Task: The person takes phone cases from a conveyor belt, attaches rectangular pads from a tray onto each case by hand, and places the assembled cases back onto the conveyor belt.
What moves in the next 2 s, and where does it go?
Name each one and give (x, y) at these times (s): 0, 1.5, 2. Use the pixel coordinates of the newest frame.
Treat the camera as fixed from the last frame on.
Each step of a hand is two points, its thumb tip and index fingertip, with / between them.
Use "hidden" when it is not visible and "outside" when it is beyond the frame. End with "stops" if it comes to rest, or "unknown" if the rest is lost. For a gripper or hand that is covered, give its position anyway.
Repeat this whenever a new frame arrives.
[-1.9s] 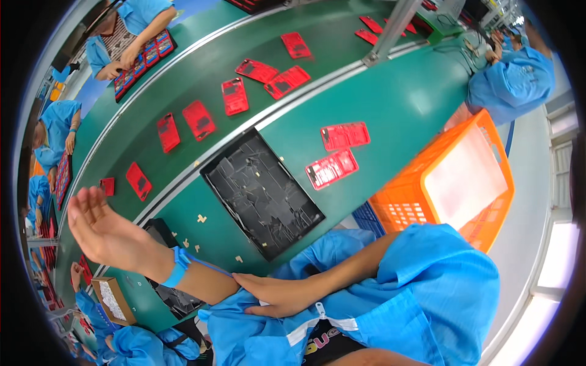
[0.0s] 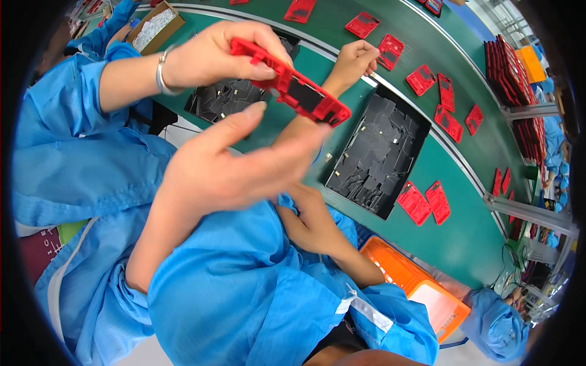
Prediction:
red phone case: (390, 51) (390, 51) (364, 51)
left hand: (263, 121)/(317, 131) (278, 111)/(288, 115) (369, 62)/(369, 70)
right hand: (278, 211)/(268, 187) (271, 206)/(279, 184) (453, 155)/(449, 156)

